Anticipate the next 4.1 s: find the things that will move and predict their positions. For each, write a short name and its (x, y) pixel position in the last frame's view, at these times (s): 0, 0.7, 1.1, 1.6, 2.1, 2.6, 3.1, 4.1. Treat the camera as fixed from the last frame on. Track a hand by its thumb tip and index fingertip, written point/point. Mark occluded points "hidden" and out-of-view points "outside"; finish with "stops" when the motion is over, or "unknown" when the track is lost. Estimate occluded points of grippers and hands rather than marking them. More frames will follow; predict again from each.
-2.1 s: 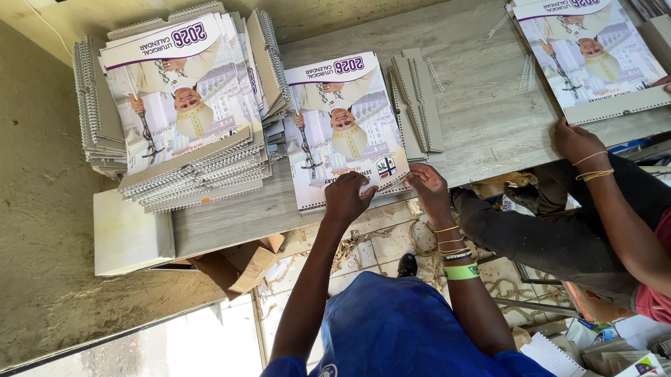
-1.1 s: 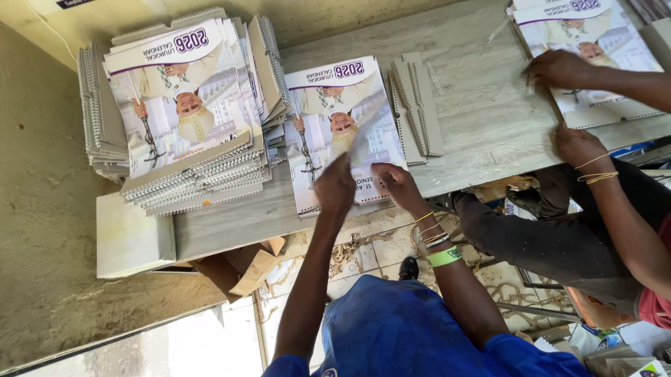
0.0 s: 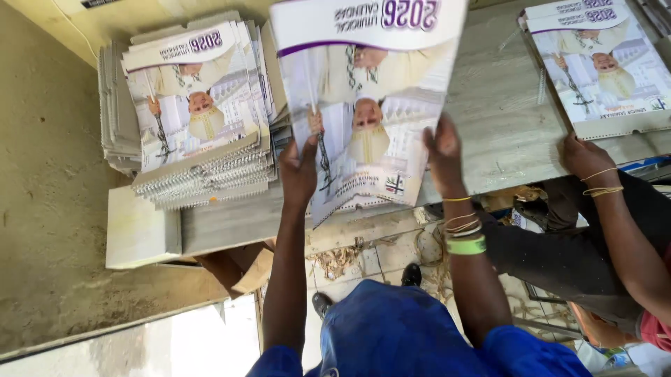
2026 liturgical calendar: (367, 105) (377, 125) (374, 120) (370, 159) (358, 168) (358, 165) (360, 158) (358, 152)
grey punched cardboard strip: (429, 107) (429, 107) (429, 107) (429, 107) (429, 107) (436, 101) (384, 175) (375, 214)
left hand: (311, 135)/(324, 149) (316, 149)/(315, 153) (319, 160)/(325, 159) (325, 227)/(329, 235) (319, 225)/(322, 230) (319, 221)/(324, 226) (322, 215)/(329, 218) (322, 231)/(327, 229)
right hand: (424, 126)/(431, 106) (439, 139)/(436, 140) (437, 154)/(438, 166) (413, 167)/(408, 164) (442, 159)/(436, 144) (461, 142)/(456, 128) (442, 193)/(436, 187) (446, 174)/(435, 169)

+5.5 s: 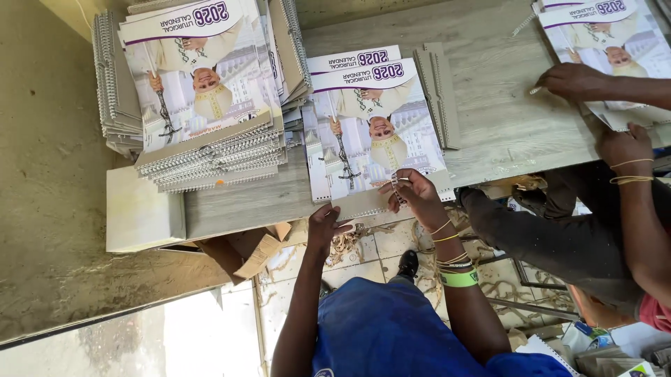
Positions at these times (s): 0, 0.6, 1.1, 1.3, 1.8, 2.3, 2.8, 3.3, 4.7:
2026 liturgical calendar: (380, 134) (379, 136) (379, 135) (379, 135) (379, 135) (379, 135) (378, 136) (373, 133) (365, 134)
white binding wire piece: (396, 191) (352, 220) (350, 221) (349, 222) (347, 220) (362, 214) (360, 217) (358, 217) (346, 217)
right hand: (397, 187)/(395, 177) (368, 219)/(356, 218) (357, 216)/(356, 216) (352, 218)/(357, 219) (351, 215)/(357, 217) (363, 217)/(364, 220) (385, 209)/(388, 213) (378, 199)/(382, 222) (525, 107)/(521, 103)

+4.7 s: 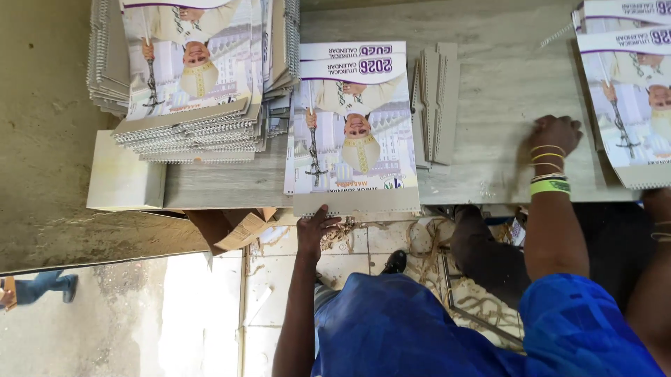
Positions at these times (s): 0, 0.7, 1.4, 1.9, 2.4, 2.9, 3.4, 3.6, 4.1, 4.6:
2026 liturgical calendar: (355, 134) (364, 131) (365, 130) (363, 132) (360, 130) (359, 129) (362, 98) (239, 13) (199, 39) (198, 43)
grey punched cardboard strip: (356, 202) (365, 199) (363, 197) (362, 199) (356, 197) (359, 198) (351, 202) (238, 123) (198, 99) (188, 107)
white binding wire piece: (323, 215) (329, 213) (328, 208) (327, 210) (322, 208) (324, 209) (303, 214) (186, 144) hidden hidden
white binding wire piece: hidden (404, 214) (393, 211) (393, 214) (388, 211) (388, 211) (377, 227) (269, 148) hidden hidden
left hand: (327, 207)/(330, 211) (366, 205)/(367, 214) (374, 211)/(373, 214) (376, 211)/(373, 216) (376, 210)/(367, 215) (358, 205)/(357, 215) (287, 204)/(272, 189) (169, 136)/(176, 141) (142, 102)/(119, 98) (364, 199)/(371, 173)
right hand: (541, 129)/(538, 124) (388, 214)/(391, 238) (406, 209)/(398, 220) (418, 203)/(416, 211) (409, 197)/(407, 205) (394, 199)/(392, 225) (390, 216)/(383, 240) (293, 136)/(294, 154) (210, 96)/(211, 112) (304, 242)/(304, 247)

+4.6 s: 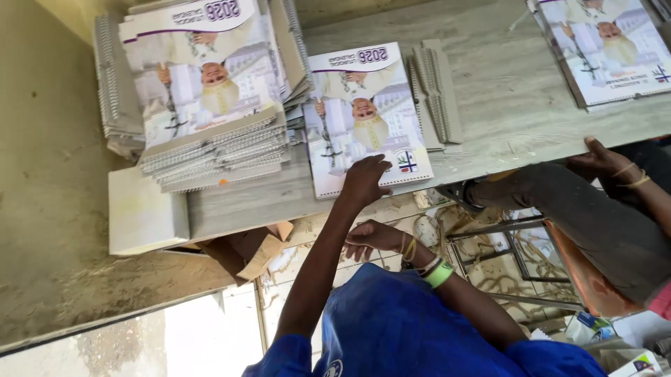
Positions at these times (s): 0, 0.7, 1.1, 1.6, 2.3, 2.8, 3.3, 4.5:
2026 liturgical calendar: (364, 117) (373, 106) (372, 103) (411, 132) (416, 91) (398, 127) (383, 127) (386, 121)
left hand: (387, 191)/(390, 166) (374, 165)/(373, 163) (363, 151)/(366, 141) (397, 195)/(369, 161) (340, 160)/(342, 177) (346, 192)/(345, 197) (325, 202)/(325, 196) (330, 199)/(329, 192)
right hand: (344, 240)/(342, 247) (415, 177)/(407, 160) (421, 148)/(398, 147) (435, 149)/(428, 142) (442, 147)/(434, 150) (430, 149)/(426, 149) (461, 152)/(458, 132) (452, 134)/(456, 118)

